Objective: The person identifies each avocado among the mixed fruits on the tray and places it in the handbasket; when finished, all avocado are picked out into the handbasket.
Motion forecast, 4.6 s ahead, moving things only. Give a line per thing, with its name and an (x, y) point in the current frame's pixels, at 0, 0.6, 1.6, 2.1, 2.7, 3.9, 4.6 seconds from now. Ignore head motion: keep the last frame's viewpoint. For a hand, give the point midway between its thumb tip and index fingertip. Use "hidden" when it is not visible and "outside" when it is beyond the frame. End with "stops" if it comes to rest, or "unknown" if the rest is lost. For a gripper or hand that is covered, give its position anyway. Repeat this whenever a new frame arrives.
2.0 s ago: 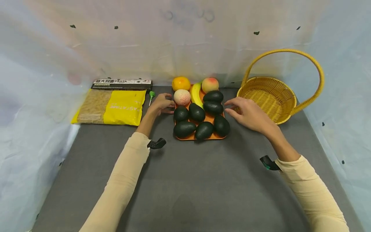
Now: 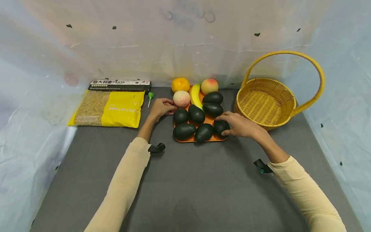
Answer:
dark green avocado: (222, 128) (222, 128) (225, 125) (234, 111) (254, 90) stops
right hand: (217, 128) (215, 128) (218, 125) (228, 111) (248, 88) (253, 90) (252, 87)

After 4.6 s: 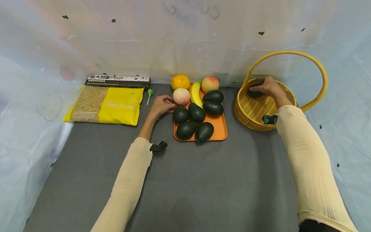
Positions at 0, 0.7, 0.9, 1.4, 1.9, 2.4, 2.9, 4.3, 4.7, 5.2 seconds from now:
dark green avocado: (213, 108) (213, 108) (213, 108) (213, 108) (213, 108) (213, 108) (213, 108) (212, 108) (212, 109) (221, 102)
right hand: (253, 87) (254, 88) (257, 85) (258, 84) (257, 87) (243, 93) (227, 99) (207, 108) (207, 110) (216, 102)

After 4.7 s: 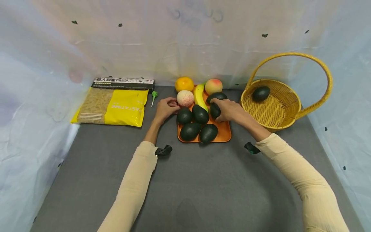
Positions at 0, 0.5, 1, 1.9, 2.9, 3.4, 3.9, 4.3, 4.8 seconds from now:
dark green avocado: (216, 110) (225, 104) (246, 92) (277, 89) (278, 100) (277, 100) stops
right hand: (211, 111) (220, 103) (242, 89) (275, 84) (273, 98) unknown

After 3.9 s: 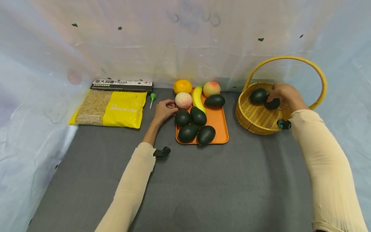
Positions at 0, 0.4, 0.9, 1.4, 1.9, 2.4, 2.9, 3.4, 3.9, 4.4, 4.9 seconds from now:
dark green avocado: (215, 101) (215, 101) (215, 101) (215, 101) (214, 101) (214, 103) (214, 104) (215, 106) (219, 102) (229, 98) (248, 93)
right hand: (269, 93) (267, 90) (255, 89) (234, 93) (213, 100) (209, 103) (209, 106) (207, 106) (213, 101) (223, 95) (242, 90)

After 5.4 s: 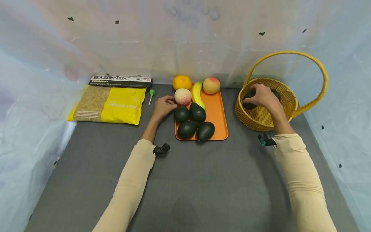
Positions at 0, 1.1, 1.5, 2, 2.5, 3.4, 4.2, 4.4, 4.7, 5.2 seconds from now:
dark green avocado: (205, 131) (205, 131) (205, 131) (205, 131) (205, 131) (206, 131) (213, 126) (215, 125) stops
right hand: (245, 95) (250, 96) (250, 97) (248, 95) (236, 96) (207, 134) (208, 124) (211, 121) stops

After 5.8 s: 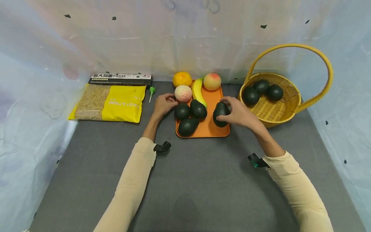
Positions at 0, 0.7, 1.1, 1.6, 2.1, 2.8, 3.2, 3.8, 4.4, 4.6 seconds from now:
dark green avocado: (221, 114) (258, 87) (271, 93) (268, 102) stops
right hand: (217, 109) (257, 82) (270, 85) (266, 95) (266, 96) (267, 96) (266, 96) (256, 92) (218, 103) (206, 104)

